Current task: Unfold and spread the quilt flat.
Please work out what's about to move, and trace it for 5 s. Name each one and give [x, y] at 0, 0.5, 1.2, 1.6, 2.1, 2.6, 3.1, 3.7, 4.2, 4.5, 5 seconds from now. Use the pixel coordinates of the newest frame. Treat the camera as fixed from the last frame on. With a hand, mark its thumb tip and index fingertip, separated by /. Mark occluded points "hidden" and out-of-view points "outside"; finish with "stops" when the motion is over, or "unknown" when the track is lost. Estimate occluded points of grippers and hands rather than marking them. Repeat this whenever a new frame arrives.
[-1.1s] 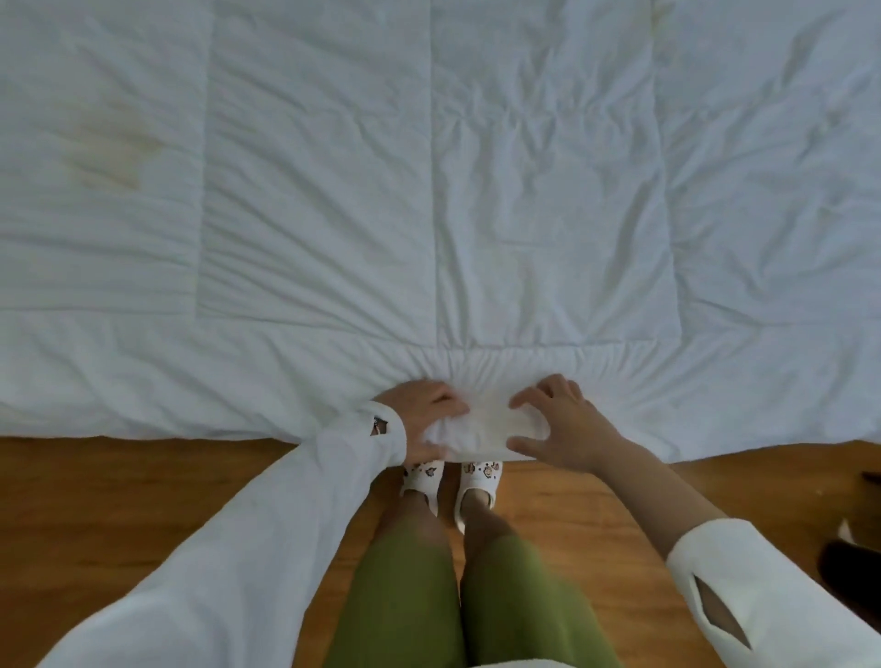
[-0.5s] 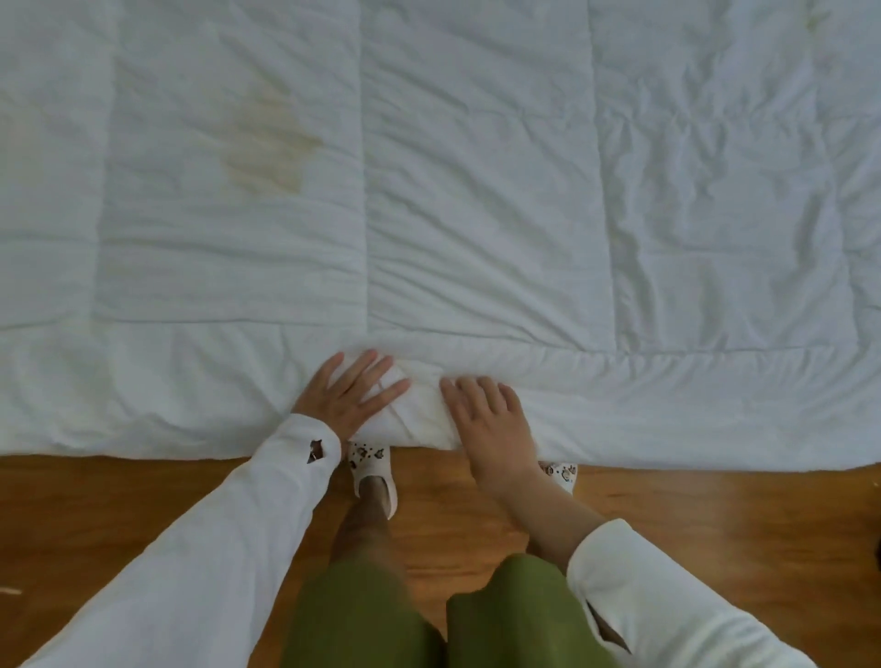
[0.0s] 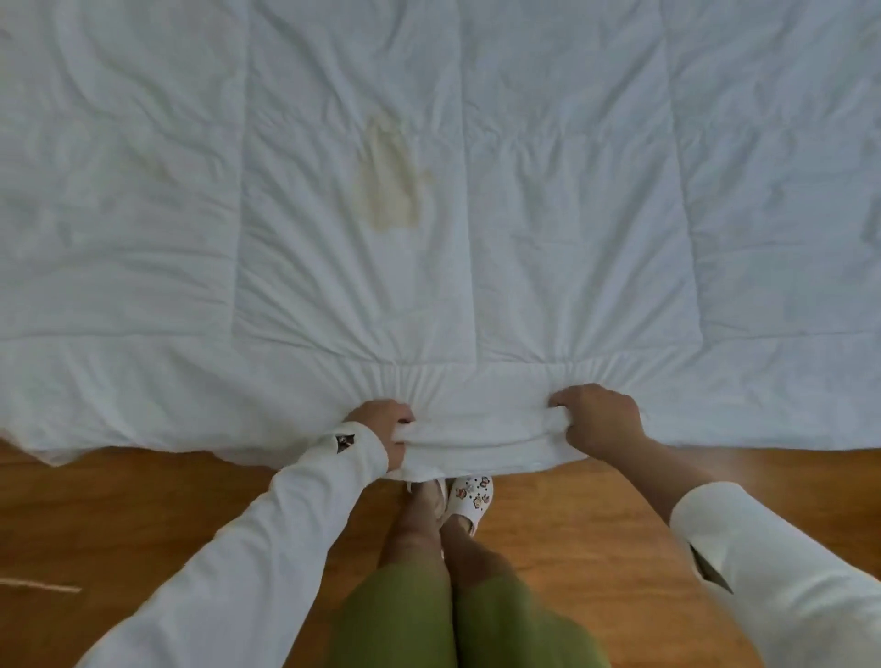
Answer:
white quilt: [482, 207] [371, 205] [222, 207] [175, 199] [100, 144] [116, 62] [152, 43] outside outside outside outside
left hand: [397, 440]/[410, 432] [201, 462]/[250, 379] [60, 438]/[101, 408] [4, 372]/[28, 334] outside/[7, 219] outside/[1, 134] outside/[41, 95] outside/[2, 46] outside outside outside
right hand: [569, 426]/[547, 403] [313, 443]/[336, 389] [185, 425]/[169, 395] [86, 383]/[98, 350] [31, 256]/[99, 217] outside/[22, 169] outside/[35, 100] outside outside outside outside

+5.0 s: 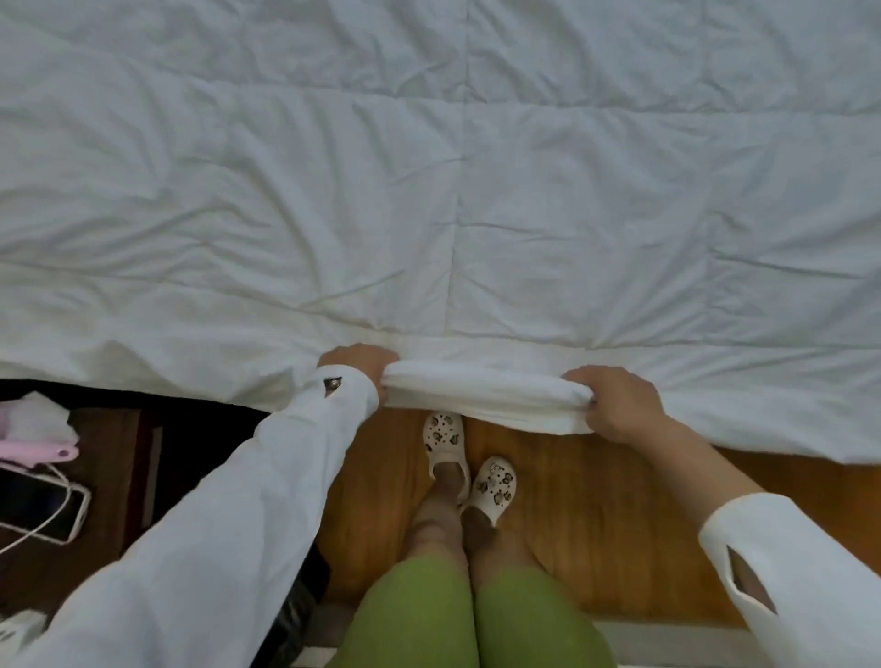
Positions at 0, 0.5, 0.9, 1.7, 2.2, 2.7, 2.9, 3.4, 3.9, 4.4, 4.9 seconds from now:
white quilt: [461, 200] [401, 197] [315, 211] [219, 166] [84, 18] outside outside outside outside outside [143, 1]
left hand: [379, 376]/[390, 369] [329, 416]/[345, 364] [204, 430]/[248, 358] [104, 399]/[124, 344] outside outside outside outside outside outside [67, 186]/[60, 153]
right hand: [597, 403]/[556, 379] [451, 401]/[451, 382] [283, 422]/[282, 344] [215, 377]/[211, 348] [38, 189]/[33, 156] outside outside outside outside outside [200, 157]/[212, 110]

